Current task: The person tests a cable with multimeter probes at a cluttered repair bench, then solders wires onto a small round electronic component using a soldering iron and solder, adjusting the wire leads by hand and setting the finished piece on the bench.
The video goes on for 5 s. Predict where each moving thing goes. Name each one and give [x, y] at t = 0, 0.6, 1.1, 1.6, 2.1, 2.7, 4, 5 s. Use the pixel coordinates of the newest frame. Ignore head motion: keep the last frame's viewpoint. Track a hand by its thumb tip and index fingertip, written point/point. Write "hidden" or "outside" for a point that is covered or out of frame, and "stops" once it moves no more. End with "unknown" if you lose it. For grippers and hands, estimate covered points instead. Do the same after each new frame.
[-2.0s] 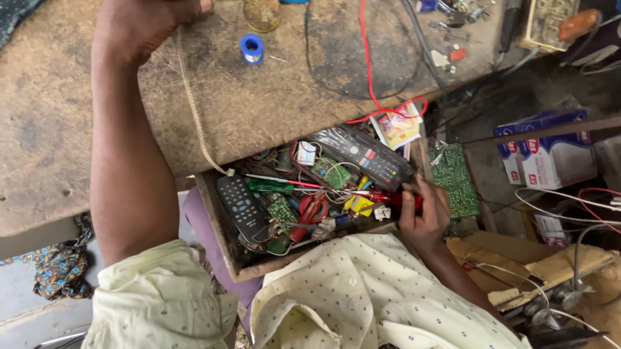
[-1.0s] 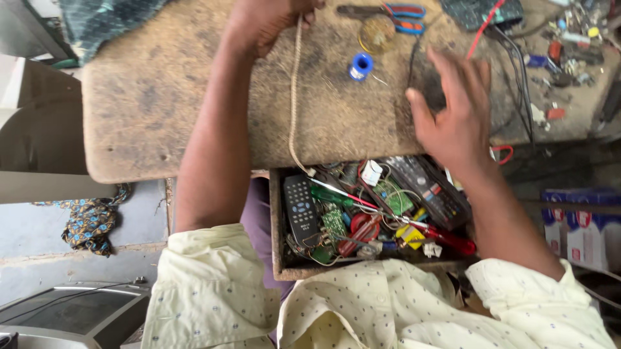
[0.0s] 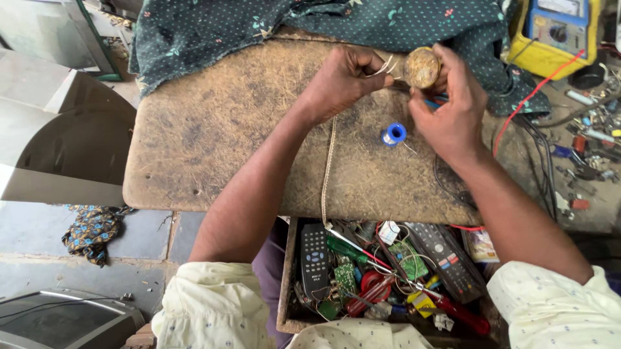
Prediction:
round yellow flux tin: [422, 68] [410, 81] [406, 83] [409, 75] [405, 78] [409, 74] [420, 67] [427, 65]
left hand: [389, 80]/[382, 86] [391, 77]/[383, 81] [392, 74]/[381, 80] [392, 85]/[380, 96] [390, 83]/[378, 94] [395, 87]/[378, 103] [394, 85]/[384, 86] [392, 81]/[384, 92]
right hand: [415, 90]/[437, 50] [403, 104]/[421, 61] [403, 103]/[419, 61] [410, 97]/[420, 57] [405, 100]/[412, 61] [411, 94]/[420, 58] [418, 88]/[432, 50] [421, 85]/[440, 49]

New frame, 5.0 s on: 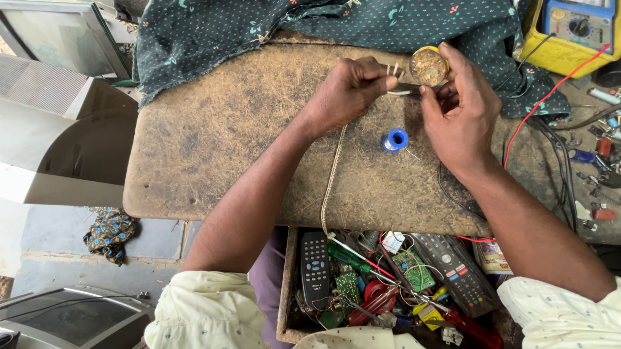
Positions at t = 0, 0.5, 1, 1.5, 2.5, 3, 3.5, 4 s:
round yellow flux tin: [429, 66] [423, 69] [414, 79] [408, 82] [410, 80] [414, 76] [414, 76] [411, 80]
left hand: [393, 83]/[386, 94] [396, 88]/[390, 98] [398, 91]/[385, 106] [396, 88]/[382, 105] [396, 90]/[381, 106] [396, 90]/[384, 101] [393, 82]/[382, 94] [392, 78]/[382, 92]
right hand: [425, 87]/[444, 48] [421, 91]/[435, 51] [417, 94]/[421, 59] [411, 98]/[413, 63] [415, 98]/[419, 62] [417, 95]/[425, 56] [416, 95]/[426, 56] [412, 100]/[420, 59]

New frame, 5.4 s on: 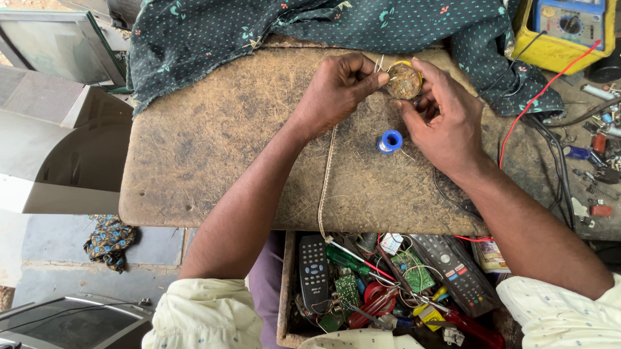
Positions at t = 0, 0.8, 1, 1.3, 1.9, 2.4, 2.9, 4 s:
left hand: [384, 78]/[375, 89] [383, 76]/[375, 81] [381, 76]/[374, 82] [383, 76]/[374, 84] [385, 82]/[373, 95] [385, 83]/[375, 94] [393, 98]/[369, 116] [397, 99]/[371, 122]

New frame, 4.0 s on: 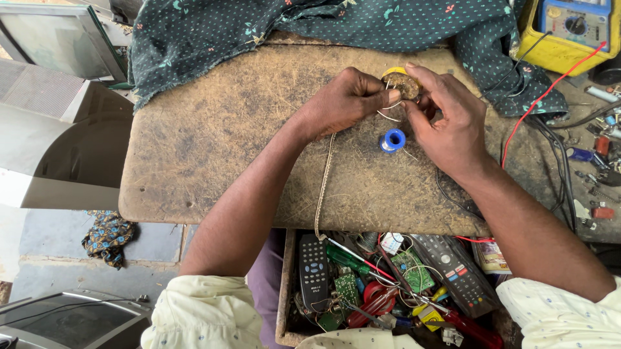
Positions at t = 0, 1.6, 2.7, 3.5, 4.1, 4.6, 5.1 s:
beige braided cable with white wire ends: [330, 153] [334, 156] [323, 166] [322, 157] stops
round yellow flux tin: [401, 84] hidden [485, 143] stops
left hand: [399, 97]/[373, 120] [394, 114]/[388, 109] [387, 134]/[380, 114] [382, 137]/[382, 117] [386, 136]/[387, 114] [380, 135]/[380, 116] [381, 136]/[382, 116]

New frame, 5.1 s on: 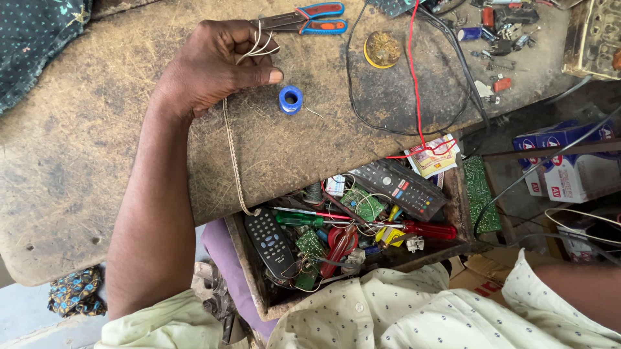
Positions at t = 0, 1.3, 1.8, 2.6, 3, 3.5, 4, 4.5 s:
black-handled soldering iron: hidden [485, 68] [471, 69] [474, 70] [472, 69] [471, 69] [492, 70] [607, 50]
right hand: [618, 227]/[617, 212] [522, 90]/[533, 71] [500, 79]/[512, 65] [506, 78]/[517, 69] [502, 82]/[513, 67] [503, 84]/[515, 70] [532, 93]/[543, 78] [618, 79]/[607, 73]

